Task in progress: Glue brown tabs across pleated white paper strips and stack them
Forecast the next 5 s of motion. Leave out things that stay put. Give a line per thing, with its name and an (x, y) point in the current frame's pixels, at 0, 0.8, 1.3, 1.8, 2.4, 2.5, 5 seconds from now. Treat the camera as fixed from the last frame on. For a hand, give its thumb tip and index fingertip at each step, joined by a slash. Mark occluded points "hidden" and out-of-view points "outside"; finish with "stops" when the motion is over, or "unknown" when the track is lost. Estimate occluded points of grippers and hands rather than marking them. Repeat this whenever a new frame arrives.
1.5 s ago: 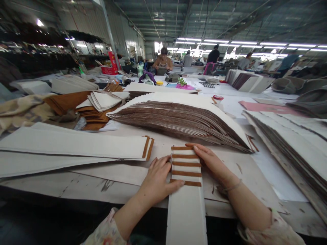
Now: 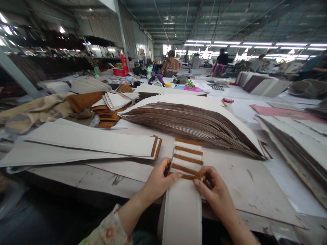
bundle of white strips with brown tabs: (184, 198) (186, 194) (185, 197) (186, 199) (194, 188) (195, 185) (128, 138)
long staggered bundle of white strips: (299, 146) (299, 146) (299, 146) (299, 146) (299, 146) (299, 146) outside
left hand: (181, 173)/(178, 166) (186, 180)/(187, 161) (186, 181)/(187, 163) (188, 185)/(190, 169) (191, 196)/(193, 182) (192, 204)/(193, 188) (190, 173)/(199, 164)
right hand: (196, 180)/(199, 174) (194, 170)/(202, 159) (194, 175)/(205, 161) (198, 176)/(199, 170) (207, 165)/(207, 161) (210, 160)/(210, 157) outside

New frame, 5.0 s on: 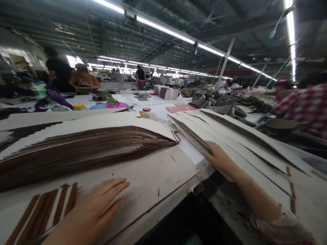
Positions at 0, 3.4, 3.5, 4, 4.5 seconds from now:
long staggered bundle of white strips: (216, 148) hidden hidden hidden (164, 176)
left hand: (120, 205)/(127, 187) (193, 167)/(197, 168) (198, 171)/(204, 169) unknown

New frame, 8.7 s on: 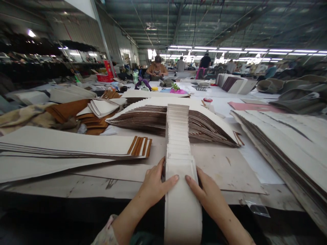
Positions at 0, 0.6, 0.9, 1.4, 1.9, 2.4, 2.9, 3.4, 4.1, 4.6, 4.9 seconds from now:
left hand: (175, 176)/(169, 157) (175, 168)/(175, 153) (177, 169)/(174, 152) (179, 171)/(176, 164) (182, 168)/(187, 161) (181, 166)/(193, 163) (181, 167)/(192, 167) (184, 171)/(190, 169) (173, 170)/(175, 163) (173, 170)/(173, 165) (172, 170)/(172, 168)
right hand: (188, 177)/(188, 166) (189, 173)/(191, 163) (189, 172)/(188, 166) (193, 175)/(187, 170) (192, 173)/(192, 164) (191, 175)/(187, 172) (192, 175)/(187, 172) (191, 174)/(189, 173) (187, 170)/(180, 160) (185, 169)/(175, 166) (185, 171)/(175, 166)

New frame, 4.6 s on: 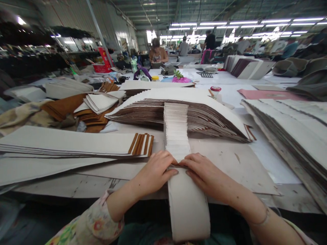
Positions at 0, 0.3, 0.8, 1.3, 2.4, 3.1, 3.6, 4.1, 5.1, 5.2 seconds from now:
left hand: (177, 172)/(177, 167) (176, 172)/(176, 169) (165, 178)/(173, 169) (169, 168)/(170, 155) (179, 180)/(178, 162) (189, 179)/(189, 167) (190, 178)/(195, 170) (191, 180)/(194, 173) (175, 183)/(174, 171) (175, 183)/(174, 171)
right hand: (190, 171)/(179, 168) (190, 173)/(179, 168) (179, 179)/(174, 166) (181, 179)/(175, 168) (193, 179)/(192, 182) (195, 181)/(190, 179) (196, 181)/(191, 177) (196, 180)/(192, 178) (187, 176)/(175, 169) (186, 175)/(174, 170)

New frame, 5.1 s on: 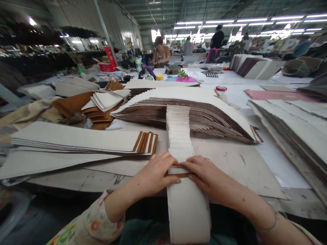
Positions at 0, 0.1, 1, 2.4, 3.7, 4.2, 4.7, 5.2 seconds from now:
left hand: (179, 181)/(178, 169) (179, 181)/(178, 170) (166, 182)/(172, 174) (183, 153)/(185, 149) (190, 164)/(193, 164) (187, 162)/(187, 163) (176, 163)/(177, 158) (176, 163)/(176, 161)
right hand: (191, 175)/(179, 168) (190, 174)/(178, 168) (195, 184)/(181, 171) (185, 183)/(181, 171) (190, 179)/(185, 171) (191, 170)/(194, 151) (185, 168)/(183, 156) (181, 168)/(177, 160)

